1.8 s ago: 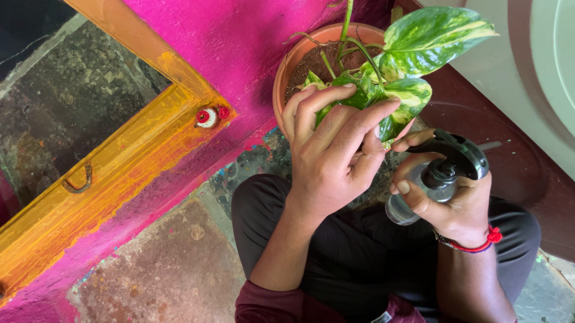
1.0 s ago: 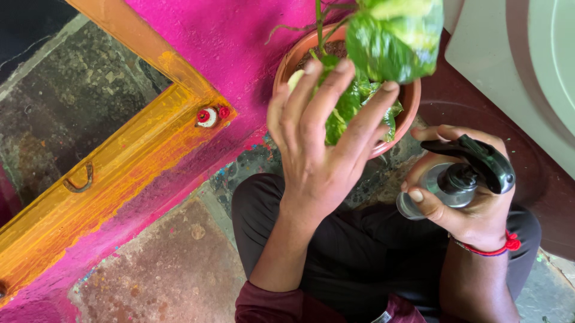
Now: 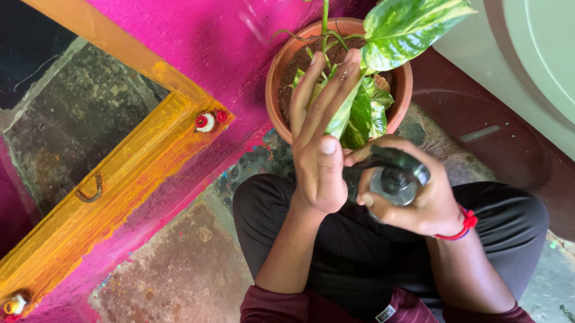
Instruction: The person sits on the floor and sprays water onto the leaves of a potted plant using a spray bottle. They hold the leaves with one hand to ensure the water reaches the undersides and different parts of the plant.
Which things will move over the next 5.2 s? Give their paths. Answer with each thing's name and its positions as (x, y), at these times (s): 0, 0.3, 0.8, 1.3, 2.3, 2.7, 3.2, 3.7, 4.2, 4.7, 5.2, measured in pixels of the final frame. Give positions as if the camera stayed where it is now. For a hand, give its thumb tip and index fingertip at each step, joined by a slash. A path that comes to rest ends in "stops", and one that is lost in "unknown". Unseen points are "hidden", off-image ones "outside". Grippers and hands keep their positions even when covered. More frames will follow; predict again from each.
clear spray bottle with black trigger: (393, 184) (380, 186) (429, 180) (423, 174) (419, 160) (461, 140) (412, 152) (374, 167) (410, 151) (448, 133) (403, 152)
left hand: (326, 134)/(353, 75) (325, 141)/(353, 78) (321, 175)/(324, 90) (313, 112)/(295, 93) (301, 141)/(313, 102) (272, 117)/(279, 117) (338, 130)/(304, 103) (315, 131)/(319, 121) (317, 140)/(300, 120) (360, 131)/(379, 101) (334, 124)/(333, 119)
right hand: (369, 201)/(368, 156) (355, 205)/(355, 152) (399, 191)/(408, 136) (393, 181)/(397, 149) (387, 164)/(408, 113) (426, 138)/(456, 89) (380, 152)/(389, 106) (352, 170)/(356, 145) (385, 153)/(395, 119) (421, 124)/(435, 90) (374, 160)/(369, 127)

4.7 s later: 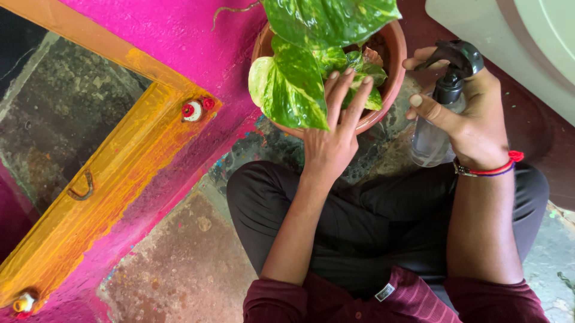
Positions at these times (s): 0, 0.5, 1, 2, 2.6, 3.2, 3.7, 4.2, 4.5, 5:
clear spray bottle with black trigger: (442, 109) (395, 133) (390, 137) (431, 107) (437, 111) (443, 111) (443, 111) (438, 102) (430, 98) (436, 104)
left hand: (351, 114)/(367, 80) (323, 108)/(322, 103) (327, 111)/(325, 109) (423, 159)/(410, 124) (431, 165)/(411, 125) (423, 166)/(402, 138) (426, 165)/(397, 138) (423, 160)/(396, 135) (418, 155)/(391, 138) (420, 160)/(395, 138)
right hand: (412, 102)/(425, 63) (365, 144)/(358, 109) (362, 135)/(356, 112) (436, 106)/(429, 45) (427, 111)/(420, 66) (442, 108)/(443, 58) (490, 80)/(462, 46) (440, 89)/(474, 66) (422, 81)/(468, 69) (430, 91)/(482, 66)

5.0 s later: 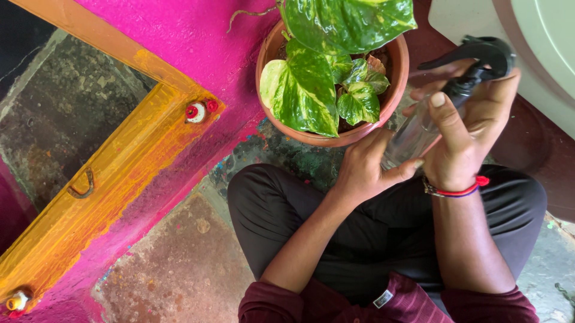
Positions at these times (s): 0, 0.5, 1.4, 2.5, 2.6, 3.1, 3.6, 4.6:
clear spray bottle with black trigger: (438, 109) (438, 124) (473, 137) (475, 191) (474, 188) (484, 185) (454, 172) (459, 140)
left hand: (421, 164)/(397, 142) (423, 176)/(402, 148) (313, 129)/(312, 127) (331, 59)/(321, 10) (331, 67)/(328, 27) (352, 106)/(319, 49) (286, 103)/(262, 66) (275, 93)/(256, 67)
right hand: (432, 96)/(483, 72) (418, 123)/(421, 104) (476, 135)/(459, 106) (473, 186)/(485, 166) (465, 193)/(487, 159) (482, 189)/(497, 162) (445, 177)/(452, 147) (436, 127)/(442, 121)

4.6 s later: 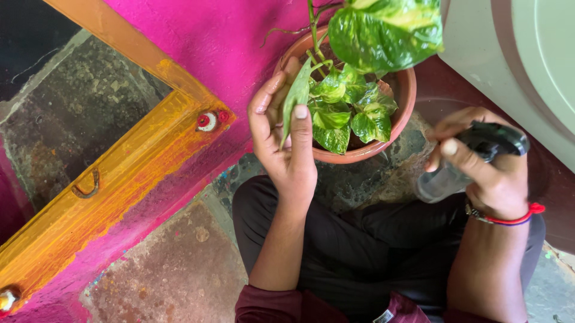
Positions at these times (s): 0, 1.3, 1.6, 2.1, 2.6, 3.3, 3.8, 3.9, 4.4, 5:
clear spray bottle with black trigger: (465, 161) (449, 140) (453, 138) (413, 120) (410, 126) (411, 136) (427, 140) (426, 143) (432, 136) (442, 130)
left hand: (299, 108)/(282, 84) (427, 184)/(411, 155) (418, 165)/(409, 146) (376, 83)/(368, 60) (381, 78)/(378, 68) (377, 75)/(370, 73) (376, 92)/(381, 81) (373, 92)/(379, 78) (372, 135)/(377, 121) (407, 135)/(391, 98)
right hand: (444, 148)/(449, 143) (453, 123)/(448, 91) (441, 126)/(445, 94) (397, 120)/(408, 104) (394, 126)/(405, 104) (395, 136)/(405, 122) (407, 138)/(409, 120) (407, 143)/(406, 121) (411, 131)/(414, 104) (423, 121)/(431, 96)

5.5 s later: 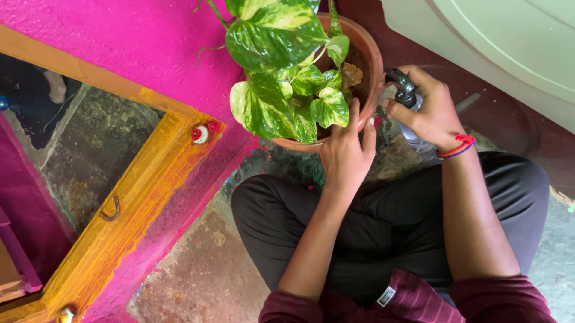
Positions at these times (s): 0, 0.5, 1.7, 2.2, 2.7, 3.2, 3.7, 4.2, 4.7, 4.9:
clear spray bottle with black trigger: (410, 109) (406, 114) (381, 129) (387, 125) (377, 128) (384, 120) (404, 113) (375, 132) (384, 126) (393, 127)
left hand: (370, 122)/(354, 98) (349, 148)/(345, 142) (325, 133)/(310, 122) (329, 133)/(317, 133) (301, 131)/(305, 130) (307, 138)/(310, 140) (325, 127)/(304, 120) (300, 130)/(313, 128) (296, 136)/(303, 130) (310, 134)/(296, 131)
right hand: (389, 106)/(390, 78) (385, 114)/(381, 90) (363, 129)/(364, 115) (370, 123)/(373, 104) (355, 127)/(360, 112) (362, 114)/(367, 101) (380, 110)/(381, 91) (351, 135)/(352, 123) (362, 124)/(368, 104) (368, 119)/(380, 111)

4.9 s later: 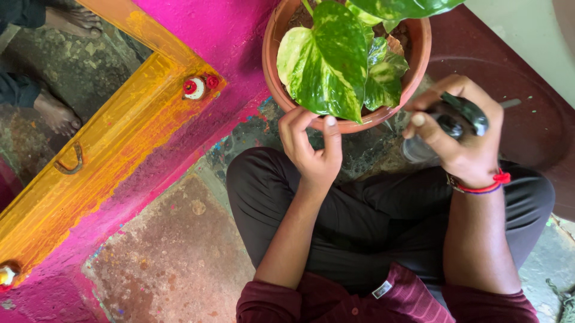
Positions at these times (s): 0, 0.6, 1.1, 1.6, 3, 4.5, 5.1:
clear spray bottle with black trigger: (438, 131) (444, 149) (448, 155) (445, 153) (476, 177) (439, 188) (458, 167)
left hand: (330, 117)/(315, 110) (312, 86)/(289, 67) (330, 107)/(322, 99) (335, 109)/(300, 75) (310, 31)/outside (309, 110)/(320, 94) (299, 107)/(299, 92)
right hand: (411, 115)/(425, 108) (418, 143)/(432, 124) (420, 150)/(437, 130) (421, 133)/(432, 123) (444, 182)/(464, 135) (426, 182)/(439, 159) (436, 160)/(469, 136)

